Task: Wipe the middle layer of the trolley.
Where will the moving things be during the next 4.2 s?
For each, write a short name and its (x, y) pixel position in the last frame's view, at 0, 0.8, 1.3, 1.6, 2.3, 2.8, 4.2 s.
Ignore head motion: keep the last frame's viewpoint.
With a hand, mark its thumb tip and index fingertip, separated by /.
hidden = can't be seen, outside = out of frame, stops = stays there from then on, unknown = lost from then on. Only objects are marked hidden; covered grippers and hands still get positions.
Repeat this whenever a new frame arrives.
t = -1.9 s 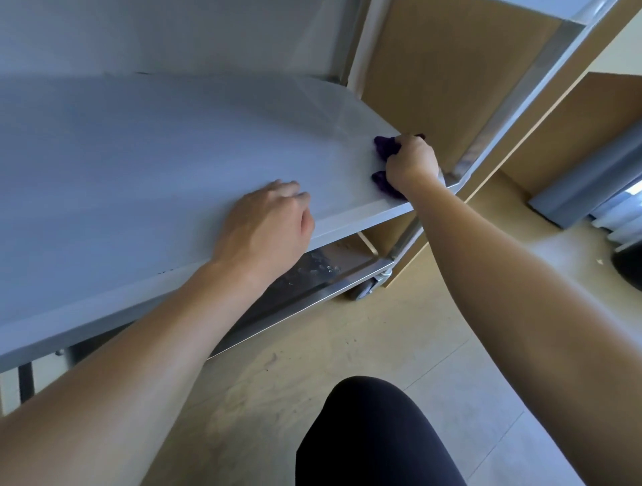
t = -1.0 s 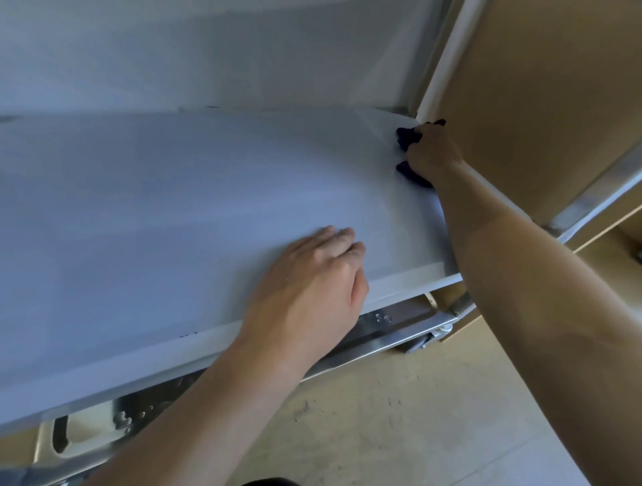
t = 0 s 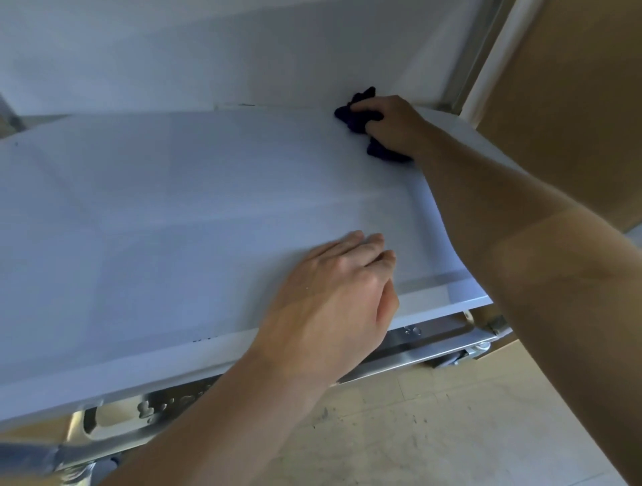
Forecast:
purple rag: (367, 122) (327, 166) (323, 169) (319, 169) (264, 131) (162, 123) (150, 193)
left hand: (380, 280)/(386, 263) (372, 281)/(374, 275) (346, 267)/(343, 274) (186, 266)/(207, 259) (154, 250)/(148, 240) (145, 252)/(139, 256) (98, 267)/(112, 246)
right hand: (372, 124)/(353, 108) (341, 168)/(308, 149) (335, 173)/(308, 146) (332, 171)/(307, 143) (266, 136)/(245, 122) (172, 125)/(150, 119) (165, 197)/(126, 175)

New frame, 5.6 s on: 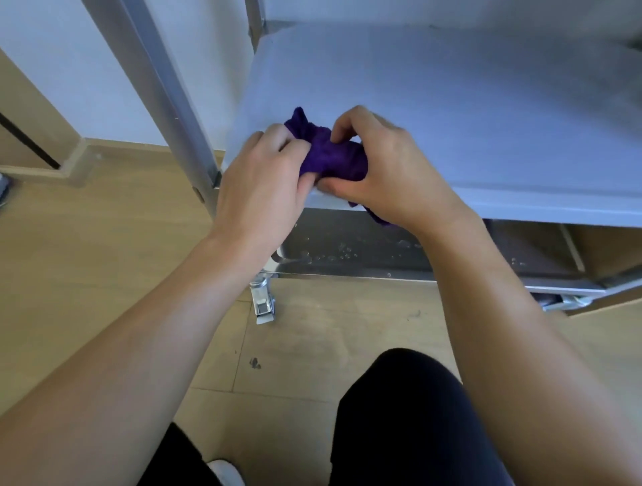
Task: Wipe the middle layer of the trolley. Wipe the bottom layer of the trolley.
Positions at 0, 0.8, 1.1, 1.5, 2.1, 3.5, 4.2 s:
purple rag: (331, 157) (334, 285) (319, 279) (329, 278) (351, 294) (333, 301) (341, 230)
left hand: (312, 162)/(304, 152) (303, 252)/(324, 243) (308, 251)/(337, 246) (330, 243)/(336, 239) (323, 266)/(323, 261) (331, 289)/(330, 287) (323, 233)/(318, 204)
right hand: (325, 179)/(339, 141) (319, 286)/(331, 244) (332, 283)/(338, 273) (337, 265)/(347, 263) (343, 272)/(374, 292) (333, 311)/(351, 310) (365, 222)/(362, 208)

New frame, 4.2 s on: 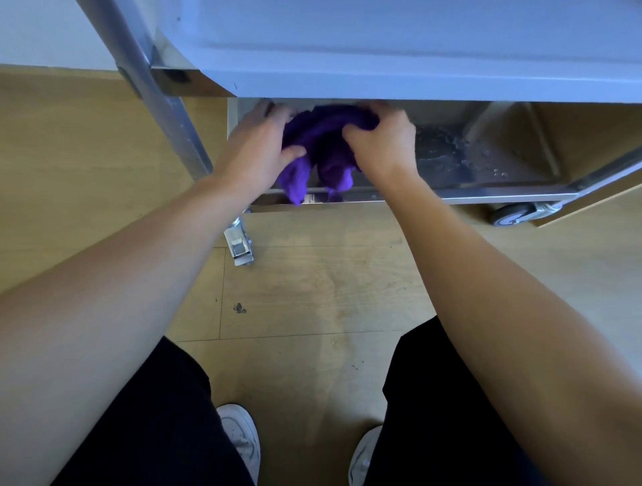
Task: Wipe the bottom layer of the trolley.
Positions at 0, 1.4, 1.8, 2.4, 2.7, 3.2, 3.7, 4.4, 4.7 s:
purple rag: (323, 142) (281, 162) (265, 154) (315, 155) (371, 153) (315, 129) (295, 131) (392, 160) (456, 166)
right hand: (352, 127)/(346, 112) (280, 182)/(269, 168) (264, 164)/(252, 151) (315, 168)/(307, 154) (365, 165)/(362, 150) (309, 139)/(304, 125) (289, 142)/(282, 127) (385, 174)/(384, 159) (448, 177)/(448, 163)

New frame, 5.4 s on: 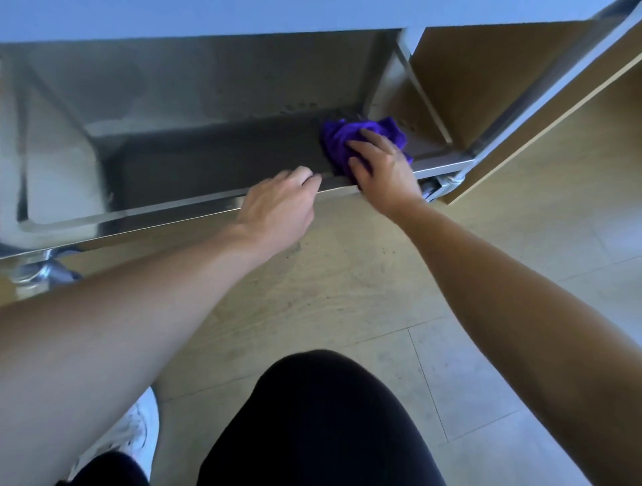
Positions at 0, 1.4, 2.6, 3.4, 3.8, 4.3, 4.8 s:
purple rag: (361, 143) (410, 129) (307, 103) (258, 93) (167, 96) (75, 118) (223, 103)
left hand: (303, 194)/(311, 178) (305, 184)/(306, 171) (227, 173)/(228, 167) (177, 177)/(182, 161) (147, 186)/(154, 170) (96, 197)/(98, 181) (206, 173)/(207, 164)
right hand: (355, 160)/(353, 145) (398, 136)/(405, 120) (298, 117)/(299, 95) (248, 103)/(245, 87) (175, 109)/(172, 84) (77, 143)/(65, 128) (231, 118)/(230, 101)

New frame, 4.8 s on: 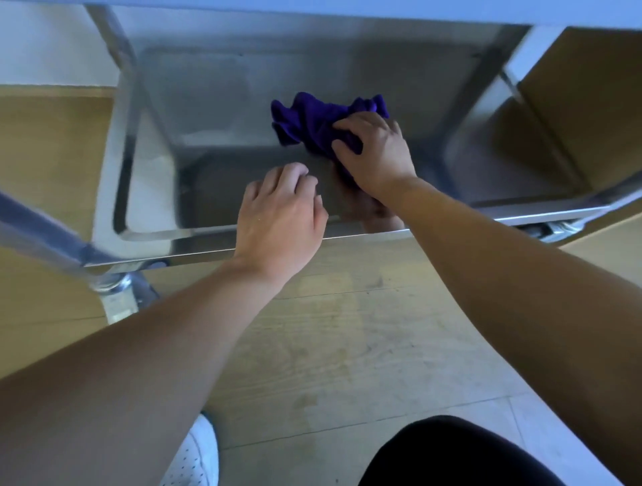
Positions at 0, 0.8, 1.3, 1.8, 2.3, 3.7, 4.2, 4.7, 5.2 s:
purple rag: (329, 123) (478, 127) (461, 91) (414, 113) (434, 141) (269, 157) (205, 183) (249, 213) hidden
left hand: (312, 197)/(307, 187) (411, 185)/(407, 176) (409, 185)/(406, 174) (410, 186)/(405, 179) (392, 191)/(391, 181) (174, 227)/(177, 219) (166, 225)/(168, 229) (216, 240)/(200, 211) unknown
right hand: (337, 139)/(335, 122) (479, 132)/(479, 119) (458, 89)/(458, 75) (409, 125)/(402, 108) (441, 158)/(435, 141) (249, 192)/(243, 162) (195, 198)/(204, 190) (269, 220)/(290, 195) unknown

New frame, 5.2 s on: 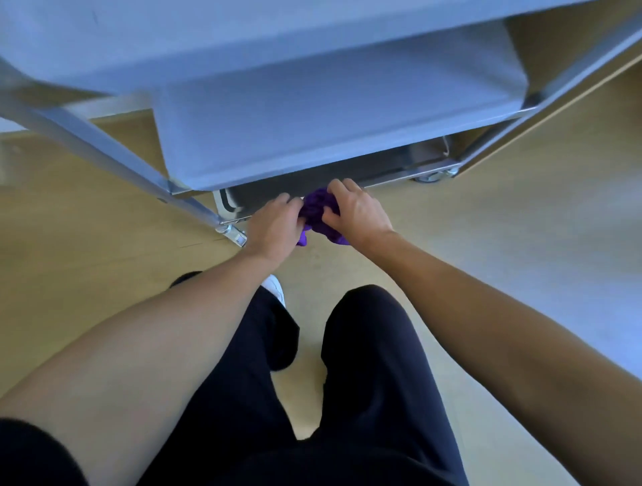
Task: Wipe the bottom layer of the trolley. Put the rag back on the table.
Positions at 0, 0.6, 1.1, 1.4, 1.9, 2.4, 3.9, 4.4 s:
purple rag: (320, 214) outside hidden hidden hidden hidden outside outside
left hand: (299, 216)/(297, 213) outside unknown
right hand: (328, 205)/(334, 196) outside unknown

